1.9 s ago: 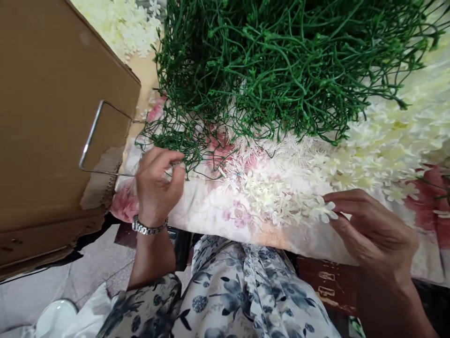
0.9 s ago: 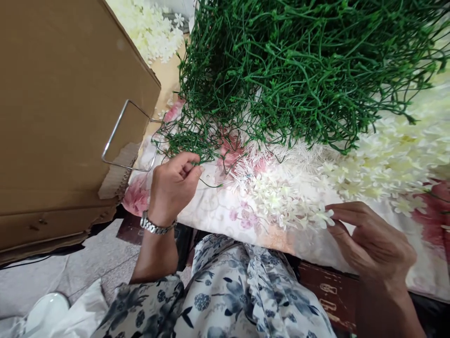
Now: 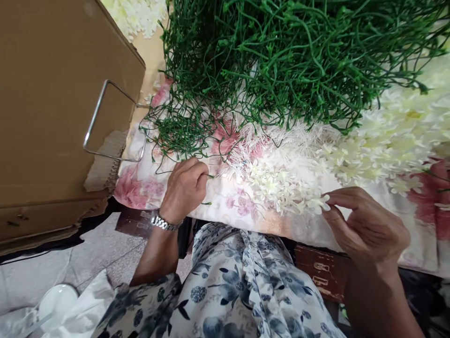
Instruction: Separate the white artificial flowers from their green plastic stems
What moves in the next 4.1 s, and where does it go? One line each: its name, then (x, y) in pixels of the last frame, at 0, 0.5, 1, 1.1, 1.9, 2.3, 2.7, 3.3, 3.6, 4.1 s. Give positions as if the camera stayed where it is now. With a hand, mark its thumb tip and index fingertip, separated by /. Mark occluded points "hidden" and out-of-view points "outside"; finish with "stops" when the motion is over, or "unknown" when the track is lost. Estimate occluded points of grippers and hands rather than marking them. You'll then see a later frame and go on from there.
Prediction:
thin green plastic stem: (209, 178) (248, 216) (278, 223) (280, 225) (284, 223) (299, 208) (301, 204) (288, 221) (294, 219) (292, 221)
small white artificial flower: (321, 203) (300, 212) (302, 217) (300, 216) (300, 209) (308, 202) (309, 199) (311, 194) (299, 183) (271, 206)
left hand: (202, 175)/(207, 180) (260, 199)/(266, 201) (289, 210)/(294, 210) (288, 210)/(295, 210) (286, 209)/(294, 216) (295, 203)/(300, 211) (298, 200)/(303, 209) (300, 194)/(303, 197) (294, 187)/(288, 184) (286, 220)/(302, 214)
right hand: (322, 209)/(326, 210) (306, 215)/(305, 212) (311, 225)/(306, 221) (310, 224)/(304, 221) (308, 219)/(303, 216) (315, 214)/(312, 210) (318, 209)/(312, 205) (323, 205)/(320, 195) (304, 243)/(310, 218) (296, 226)/(287, 222)

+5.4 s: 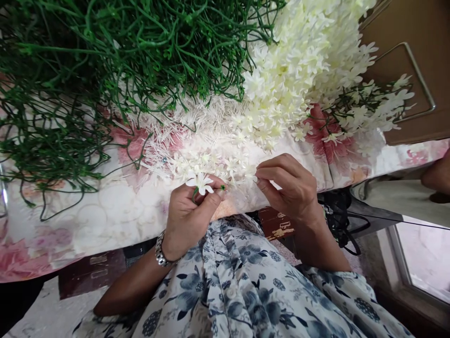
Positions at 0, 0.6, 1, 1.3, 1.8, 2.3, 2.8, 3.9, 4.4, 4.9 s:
thin green plastic stem: (211, 191) (218, 199) (218, 202) (220, 201) (205, 213) (208, 217) (209, 215) (214, 211) (216, 208) (205, 196)
small white artificial flower: (200, 183) (198, 193) (203, 193) (210, 195) (214, 208) (218, 213) (220, 211) (224, 207) (226, 204) (211, 189)
small white artificial flower: (252, 177) (231, 190) (237, 193) (238, 205) (235, 206) (232, 203) (231, 206) (232, 205) (234, 202) (234, 197)
left hand: (221, 191)/(224, 191) (225, 197)/(233, 199) (224, 199)/(230, 200) (219, 198)/(232, 198) (217, 206)/(229, 203) (219, 207)/(229, 205) (212, 213)/(224, 215) (215, 211)/(223, 213) (214, 208)/(220, 215) (223, 201)/(226, 197)
right hand: (259, 180)/(256, 178) (236, 197)/(234, 191) (244, 197)/(239, 194) (249, 203)/(242, 204) (246, 206)/(242, 209) (243, 206)/(238, 205) (241, 205)/(238, 210) (239, 204)/(232, 204) (237, 203)/(231, 204) (245, 203)/(237, 192)

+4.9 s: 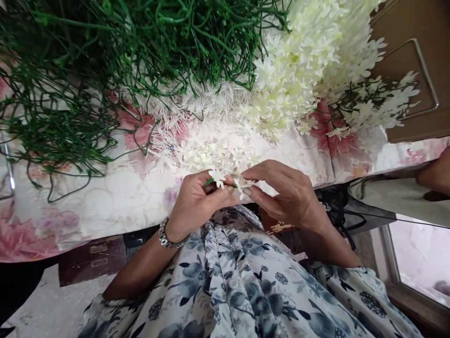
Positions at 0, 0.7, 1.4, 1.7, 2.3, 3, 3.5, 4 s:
thin green plastic stem: (212, 182) (215, 183) (218, 185) (235, 184) (240, 177) (248, 192) (243, 188) (246, 188)
small white artificial flower: (218, 176) (222, 179) (226, 183) (221, 177) hidden hidden hidden hidden
small white artificial flower: (241, 184) (239, 183) (238, 186) (250, 182) hidden hidden hidden hidden
left hand: (230, 188)/(233, 184) (230, 187)/(231, 188) (234, 188)/(232, 193) (237, 189)/(237, 179) (242, 184)/(245, 189) (248, 188)/(248, 194) (243, 190)/(247, 191) (245, 191)/(253, 191)
right hand: (251, 190)/(245, 179) (248, 184)/(241, 185) (246, 188)/(239, 188) (256, 183)/(250, 183) (277, 187)/(277, 166) (265, 193)/(261, 181) (261, 187)/(253, 181) (259, 190)/(252, 190)

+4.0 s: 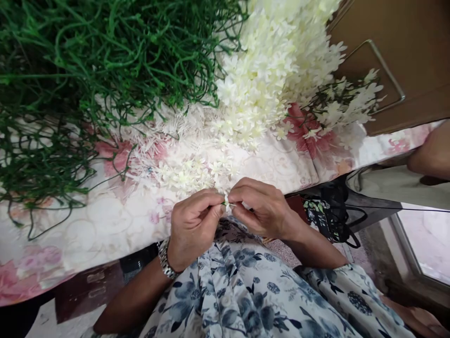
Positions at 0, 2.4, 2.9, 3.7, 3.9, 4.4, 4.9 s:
thin green plastic stem: hidden hidden (83, 213) (93, 231) (100, 238) (208, 209) (197, 229)
right hand: (235, 205)/(228, 206) (252, 174)/(248, 168) (258, 166)/(257, 162) (254, 168)/(253, 164) (256, 165)/(254, 164) (218, 211)/(210, 206) (269, 172)/(263, 171)

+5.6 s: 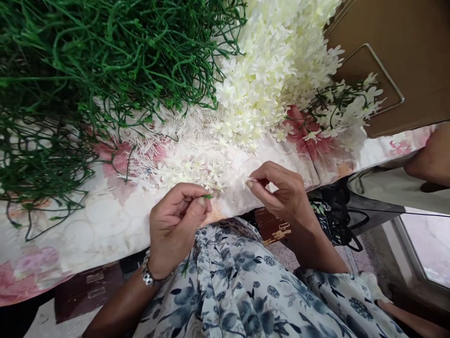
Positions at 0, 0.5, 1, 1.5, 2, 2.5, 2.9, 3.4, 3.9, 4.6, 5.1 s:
thin green plastic stem: (205, 199) (200, 221) (210, 207) (211, 207) (215, 209) (214, 209) (213, 209) (215, 207) (189, 235) (195, 219) (201, 209)
small white artificial flower: (249, 181) (218, 205) (219, 202) (223, 206) (222, 207) (220, 205) (218, 204) (219, 204) (201, 196) (172, 219) (172, 211)
left hand: (207, 200)/(208, 196) (216, 206)/(214, 203) (211, 206)/(218, 199) (209, 208)/(218, 207) (211, 211)/(220, 211) (211, 208)/(219, 214) (210, 210)/(216, 219) (212, 209)/(216, 222) (194, 201)/(201, 201) (204, 222)/(207, 219) (200, 211)/(203, 208)
right hand: (251, 182)/(251, 185) (225, 209)/(220, 205) (224, 204)/(219, 201) (231, 207)/(226, 209) (230, 209)/(224, 209) (226, 207)/(221, 208) (224, 208)/(219, 208) (227, 207)/(219, 208) (239, 208)/(230, 191) (215, 230)/(201, 231) (231, 161)/(213, 160)

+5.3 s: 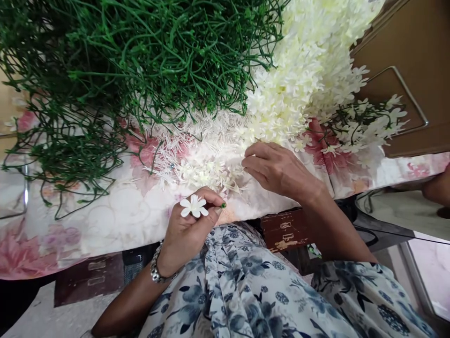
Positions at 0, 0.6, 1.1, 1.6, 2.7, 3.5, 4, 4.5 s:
thin green plastic stem: (219, 206) (225, 204) (232, 211) (231, 212) (229, 212) (226, 209) (228, 212) (230, 215)
small white artificial flower: (194, 207) (198, 205) (204, 215) (213, 225) (209, 214) (215, 212) (216, 215) (220, 216)
small white artificial flower: (242, 165) (261, 167) (244, 208) (238, 209) (237, 211) stops
left hand: (221, 208)/(224, 206) (224, 206)/(227, 205) (231, 213)/(234, 214) (227, 215)/(234, 214) (227, 213)/(232, 218) (227, 214)/(231, 220) (226, 215)/(230, 219) (225, 216)/(231, 219)
right hand: (249, 165)/(246, 168) (265, 168)/(263, 172) (249, 212)/(246, 209) (245, 214)/(241, 214) (245, 217)/(241, 212) (242, 212)/(238, 211) (241, 213)/(237, 212) (240, 214)/(235, 214)

